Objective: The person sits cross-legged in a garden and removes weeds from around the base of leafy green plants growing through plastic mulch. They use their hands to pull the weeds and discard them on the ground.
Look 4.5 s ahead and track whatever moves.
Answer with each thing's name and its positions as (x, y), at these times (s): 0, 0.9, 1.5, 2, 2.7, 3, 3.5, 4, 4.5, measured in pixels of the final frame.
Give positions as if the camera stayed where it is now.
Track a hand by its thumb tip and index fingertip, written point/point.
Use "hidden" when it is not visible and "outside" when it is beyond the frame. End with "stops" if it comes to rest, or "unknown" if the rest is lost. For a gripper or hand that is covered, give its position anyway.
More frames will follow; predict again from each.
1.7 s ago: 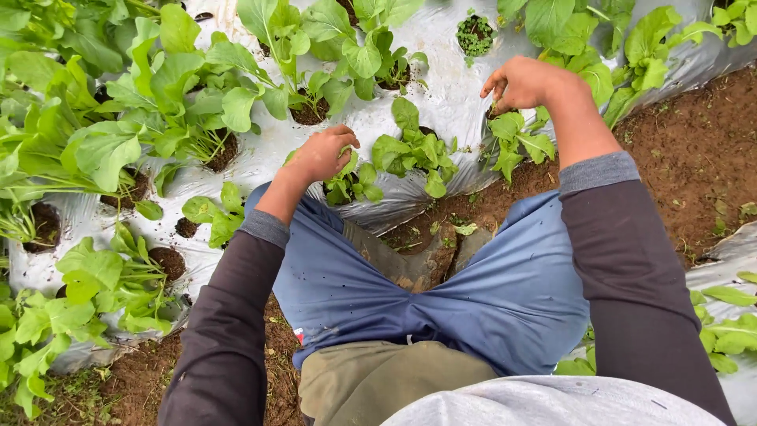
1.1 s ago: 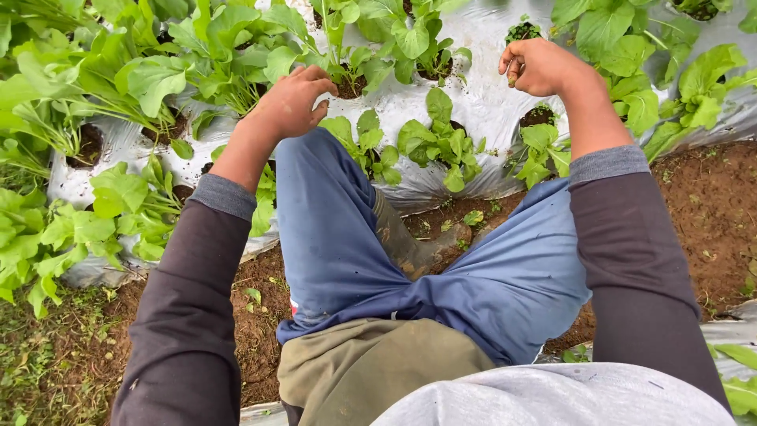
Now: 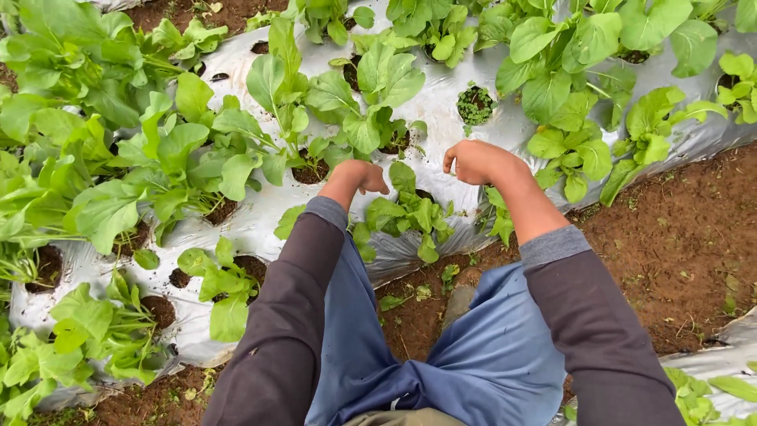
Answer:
large leafy green plant: (369, 114) (418, 77) (411, 77) (407, 75) stops
left hand: (383, 191)/(375, 176) (388, 118)/(403, 110) (363, 112)/(375, 118) (368, 125)/(371, 111) (374, 113)/(372, 116) (369, 115)/(370, 116) (373, 116)/(372, 121) (366, 120)/(370, 117) (369, 116)/(370, 115)
right hand: (460, 174)/(449, 176) (397, 144)/(398, 148) (397, 133)/(398, 132) (401, 135)/(381, 116) stops

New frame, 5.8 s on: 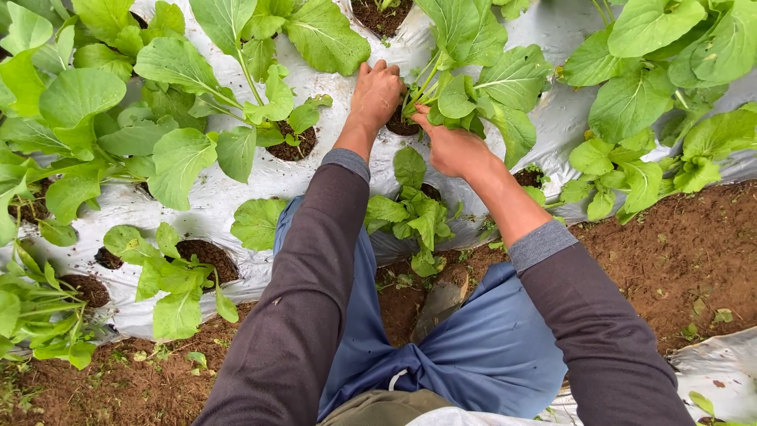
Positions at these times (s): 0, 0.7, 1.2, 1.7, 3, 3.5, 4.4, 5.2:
large leafy green plant: (471, 78) (470, 81) (471, 78) (468, 77) (469, 83) (469, 85) (435, 113) (435, 113)
small green weed sprig: hidden hidden hidden hidden hidden (396, 102) (383, 197) hidden
left hand: (397, 93)/(401, 91) (396, 99)/(405, 93) (398, 99)/(412, 90) (393, 89)/(399, 86) (381, 95)/(382, 96) (388, 114)/(396, 108) (379, 215)/(390, 204) (389, 270)/(396, 272)
right hand: (443, 148)/(417, 119) (443, 150)/(417, 121) (444, 148)/(418, 120) (443, 149)/(417, 121) (442, 153)/(418, 125) (442, 153)/(419, 126) (446, 189)/(419, 171) (467, 207)/(443, 189)

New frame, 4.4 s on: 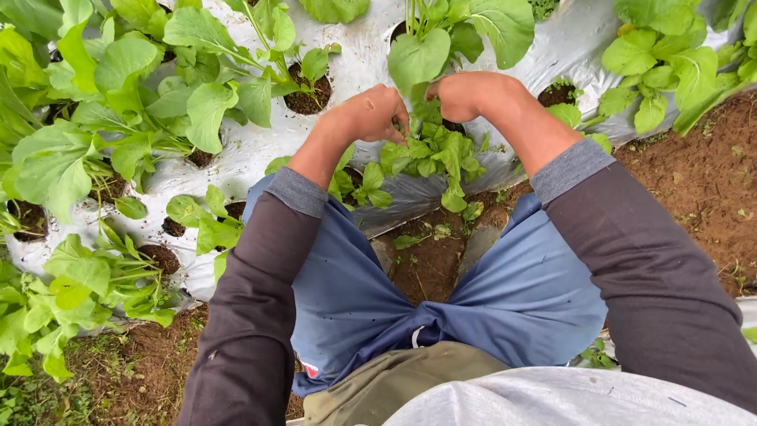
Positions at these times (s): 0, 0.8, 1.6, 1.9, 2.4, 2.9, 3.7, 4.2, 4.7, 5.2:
large leafy green plant: (435, 30) (435, 30) (437, 27) outside outside outside outside outside outside (411, 5)
small weed with roots: hidden hidden hidden (431, 49) (431, 49) (422, 53) (432, 28) (439, 13) (543, 88) hidden
left hand: (396, 143)/(405, 131) (413, 195)/(421, 198) (432, 94)/(458, 86) (395, 73)/(424, 41) (381, 76)/(408, 42) (392, 78)/(411, 42) (392, 70)/(407, 48) (391, 74)/(409, 51) (416, 70)/(410, 76) (430, 99)/(455, 93)
right hand: (459, 107)/(431, 98) (483, 119)/(457, 109) (476, 134)/(472, 122) (482, 117)/(474, 102) (475, 63)/(453, 56) (435, 58)/(428, 55) (430, 19)/(428, 16) (448, 25)/(444, 25) (543, 91)/(539, 92) (565, 159)/(562, 151)

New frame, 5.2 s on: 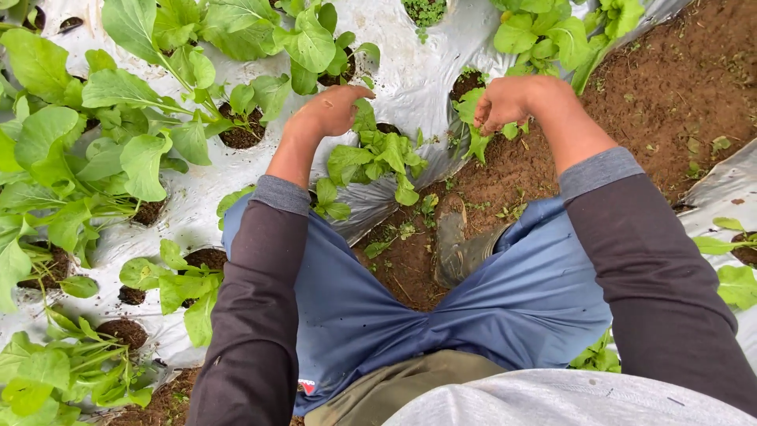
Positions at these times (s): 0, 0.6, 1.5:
left hand: (349, 108)/(371, 97) (324, 118)/(335, 100) (288, 143)/(287, 115)
right hand: (486, 133)/(483, 128) (437, 139)/(449, 121) (453, 190)/(452, 180)

